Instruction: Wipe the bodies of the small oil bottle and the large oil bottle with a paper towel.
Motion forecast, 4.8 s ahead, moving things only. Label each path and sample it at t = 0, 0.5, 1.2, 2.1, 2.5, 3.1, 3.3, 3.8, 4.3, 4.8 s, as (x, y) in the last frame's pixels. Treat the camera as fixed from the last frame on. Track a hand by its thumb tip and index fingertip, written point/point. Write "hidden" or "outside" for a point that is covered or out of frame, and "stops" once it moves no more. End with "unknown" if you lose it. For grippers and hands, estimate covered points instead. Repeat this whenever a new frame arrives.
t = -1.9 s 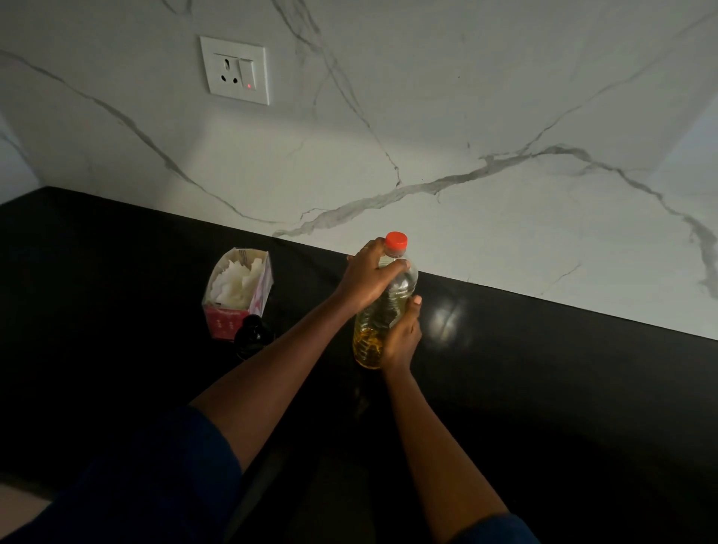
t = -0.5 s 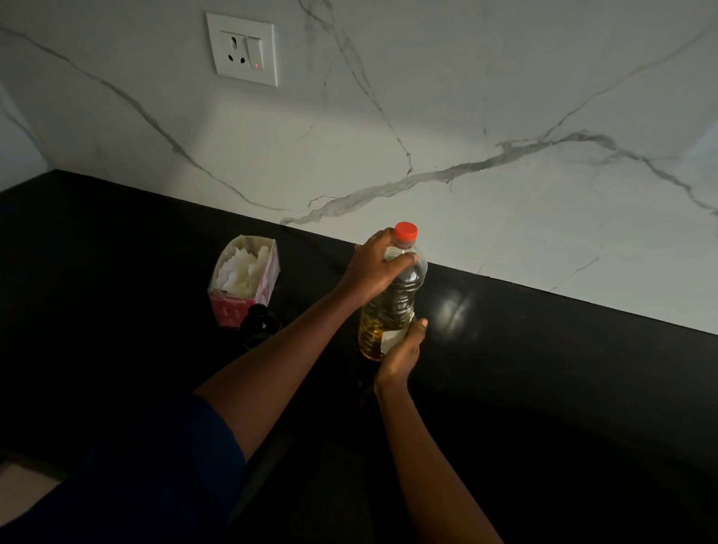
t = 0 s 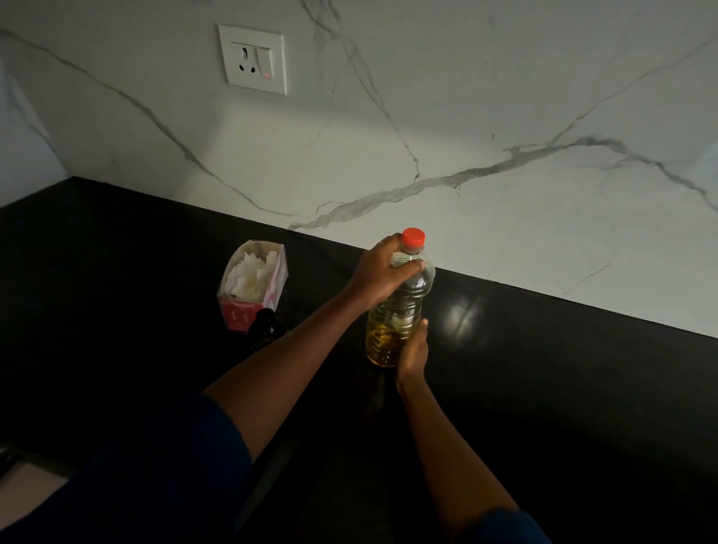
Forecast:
white paper towel: (405, 325) (405, 348) (406, 325) (413, 315) (411, 312) (412, 298) (421, 288) (416, 283) (427, 263) (432, 279)
left hand: (421, 259)/(417, 239) (422, 262)/(420, 245) (426, 269)/(420, 247) (426, 265)/(411, 247) (422, 264)/(406, 247) (415, 265)/(404, 247) (413, 266)/(405, 248) (424, 266)/(411, 249) (420, 262)/(409, 248) (417, 258)/(407, 243)
right hand: (423, 319)/(398, 317) (419, 333)/(414, 319) (425, 321)/(399, 319) (423, 302)/(405, 301) (420, 298)/(403, 298) (445, 262)/(394, 263) (439, 270)/(397, 269) (428, 268)/(419, 263) (430, 274)/(420, 264) (431, 296)/(429, 273)

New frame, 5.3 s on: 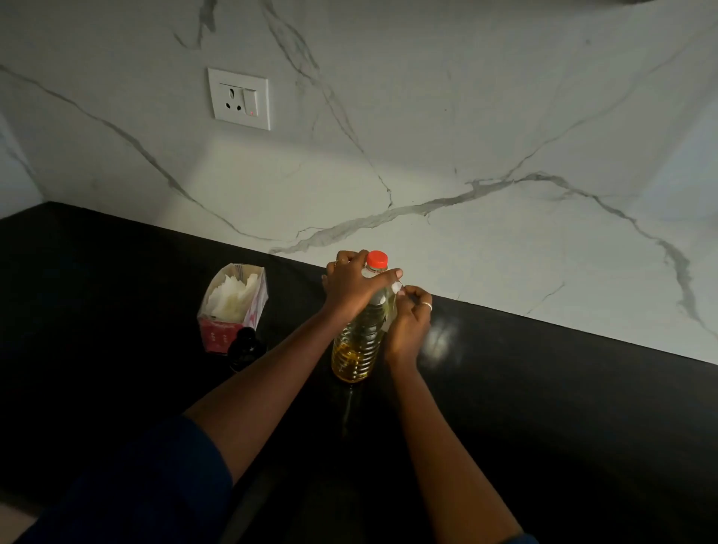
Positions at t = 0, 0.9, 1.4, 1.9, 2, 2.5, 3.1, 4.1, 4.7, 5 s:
white paper towel: (394, 301) (395, 280) (391, 278) (392, 293) (389, 283) (396, 292) (394, 288) (402, 304) (390, 322) (389, 343)
left hand: (399, 268)/(371, 257) (389, 266)/(365, 262) (385, 268)/(366, 262) (384, 272)/(369, 263) (386, 273)/(370, 264) (387, 278)/(373, 270) (388, 280)/(375, 271) (397, 280)/(381, 264) (399, 277)/(372, 262) (396, 274)/(375, 265)
right hand: (405, 293)/(403, 286) (398, 280)/(396, 268) (397, 276)/(387, 267) (393, 299)/(385, 293) (396, 285)/(386, 277) (400, 294)/(388, 296) (407, 283)/(384, 290) (411, 302)/(391, 293) (391, 322)/(378, 313) (395, 337)/(380, 331)

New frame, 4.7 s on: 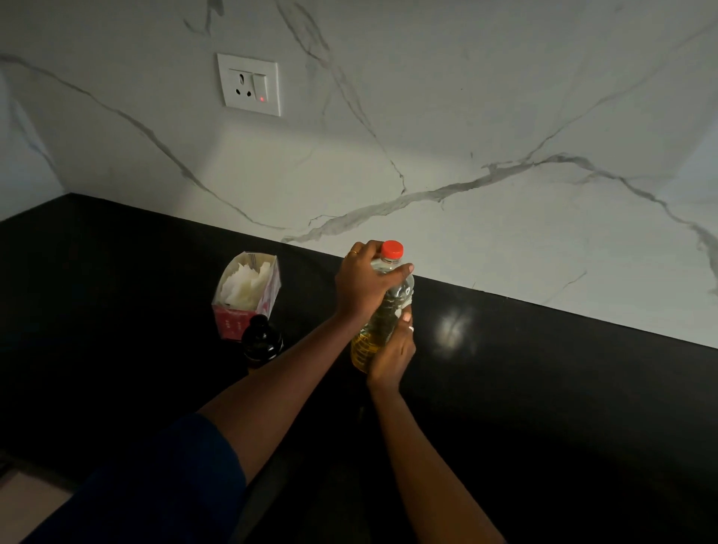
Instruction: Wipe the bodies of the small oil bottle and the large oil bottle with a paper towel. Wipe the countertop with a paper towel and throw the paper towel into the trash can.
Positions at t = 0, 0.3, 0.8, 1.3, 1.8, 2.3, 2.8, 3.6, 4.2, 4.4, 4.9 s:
large clear oil bottle with red cap: (379, 311) (382, 311) (379, 308) (379, 308) (379, 308) (381, 309) (381, 310) (387, 321) (361, 269) (346, 254) (305, 229)
white paper towel: (403, 311) (402, 332) (397, 336) (401, 316) (403, 304) (407, 280) (404, 264) (381, 270) (414, 340) (403, 345) (449, 311)
left hand: (412, 264)/(385, 250) (409, 261)/(387, 253) (403, 257)/(391, 256) (400, 256)/(397, 255) (409, 265)/(388, 243) (406, 255)/(388, 232) (407, 246)/(358, 224) (408, 325)/(380, 283) (381, 274)/(358, 243) (366, 255)/(342, 227) (326, 230)/(301, 208)
right hand: (403, 310)/(390, 301) (408, 326)/(393, 319) (403, 334)/(394, 332) (414, 305)/(384, 302) (414, 280)/(386, 286) (422, 269)/(398, 263) (429, 233)/(389, 250) (406, 224)/(373, 257) (417, 338)/(414, 344) (369, 356)/(404, 340) (418, 310)/(448, 307)

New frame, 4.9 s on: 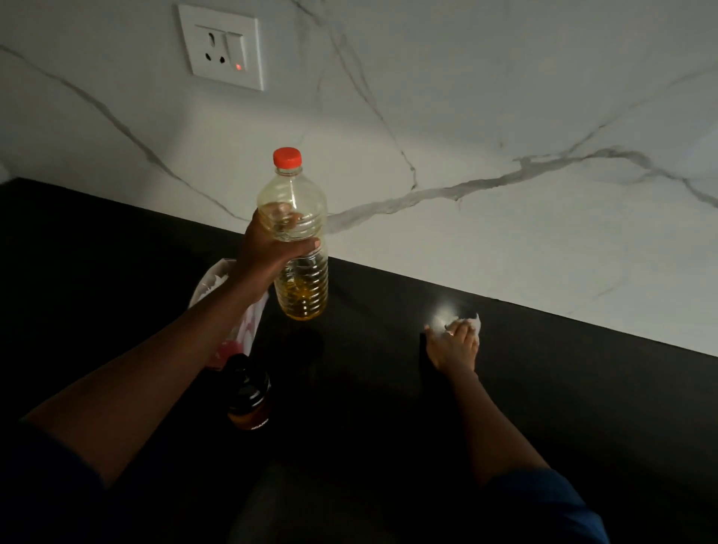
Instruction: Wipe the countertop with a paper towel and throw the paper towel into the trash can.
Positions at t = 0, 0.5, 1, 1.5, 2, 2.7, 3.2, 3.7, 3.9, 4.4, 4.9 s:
large clear oil bottle with red cap: (296, 238) (270, 204) (337, 237) (351, 244) stops
small oil bottle with black cap: (246, 394) (246, 394) (246, 394) (246, 394) (246, 394) (240, 395) (233, 379) (203, 366) (218, 369) (245, 363) (211, 361)
white paper towel: (463, 326) (467, 317) (471, 308) (390, 312) (461, 353) (328, 344) (365, 349) (259, 336) (318, 354) (513, 455) (258, 375)
left hand: (323, 244)/(291, 211) (295, 206)/(262, 181) (361, 240)/(332, 212) (375, 244)/(344, 220) (332, 263)/(320, 249) (273, 424)/(248, 362) (259, 396)/(238, 358) (227, 385)/(204, 340) (246, 388)/(226, 349) (267, 385)/(252, 342) (234, 383)/(218, 336)
right hand: (428, 326)/(462, 321) (285, 295)/(284, 272) (446, 308)/(469, 304) (364, 320)/(386, 305) (436, 356)/(454, 354) (304, 360)/(324, 337) (345, 361)/(358, 341) (246, 352)/(252, 330) (304, 365)/(310, 347) (478, 452)/(507, 446) (233, 398)/(249, 371)

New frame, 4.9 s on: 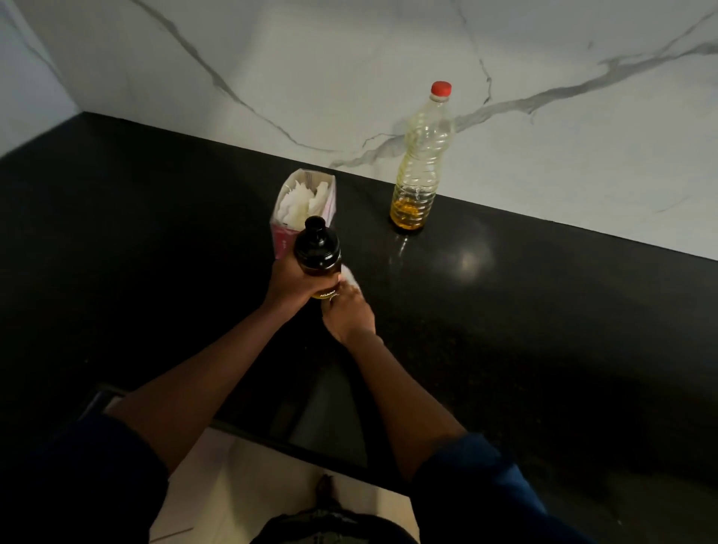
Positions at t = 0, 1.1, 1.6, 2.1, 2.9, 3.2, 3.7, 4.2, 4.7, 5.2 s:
small oil bottle with black cap: (319, 258) (371, 242) stops
white paper towel: (347, 278) (550, 355) (357, 330) (554, 405) (225, 377) (347, 345) (341, 393) (479, 402) (492, 458) (622, 510)
left hand: (338, 277)/(318, 240) (391, 256)/(364, 223) (395, 263)/(366, 227) (337, 326)/(322, 293) (181, 363)/(181, 338) (209, 354)/(211, 330) (278, 353)/(280, 330) (345, 394)/(349, 368) (411, 420)/(416, 391) (476, 479)/(475, 451)
right hand: (330, 295)/(336, 276) (523, 359)/(545, 351) (347, 350)/(348, 322) (521, 410)/(545, 395) (218, 409)/(216, 376) (328, 366)/(339, 333) (331, 416)/(333, 376) (456, 418)/(470, 392) (482, 482)/(478, 441) (595, 525)/(595, 495)

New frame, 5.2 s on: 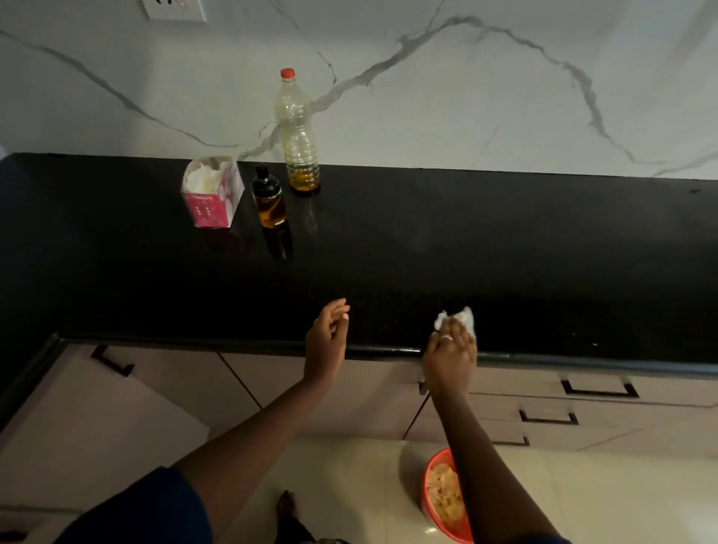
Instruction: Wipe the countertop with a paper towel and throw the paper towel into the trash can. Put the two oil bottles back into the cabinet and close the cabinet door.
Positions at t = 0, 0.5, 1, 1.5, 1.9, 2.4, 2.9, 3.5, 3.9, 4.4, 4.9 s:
large clear oil bottle with red cap: (297, 133) (297, 133) (297, 133) (297, 133) (297, 133) (297, 133) (297, 133) (297, 133) (297, 134) (302, 144) (314, 80)
small oil bottle with black cap: (268, 199) (268, 199) (268, 199) (268, 199) (268, 199) (268, 199) (268, 199) (269, 198) (272, 203) (270, 196) (250, 140)
white paper towel: (455, 322) (451, 371) (471, 484) hidden hidden hidden hidden hidden hidden hidden hidden
left hand: (344, 316)/(345, 303) (443, 373)/(461, 384) (470, 484)/(472, 480) (444, 479)/(448, 476) (464, 453)/(465, 448) (424, 363)/(428, 352) (293, 248)/(273, 233) (291, 204)/(253, 191) (287, 213)/(264, 199) (285, 205)/(268, 195) (276, 158)/(251, 143)
right hand: (436, 334)/(444, 323) (459, 397)/(443, 380) (485, 498)/(477, 495) (484, 519)/(479, 509) (471, 468)/(474, 465) (429, 379)/(436, 361) (334, 239)/(356, 212) (295, 169)/(326, 143) (277, 151)/(314, 135) (284, 163)/(315, 145) (293, 111)/(325, 78)

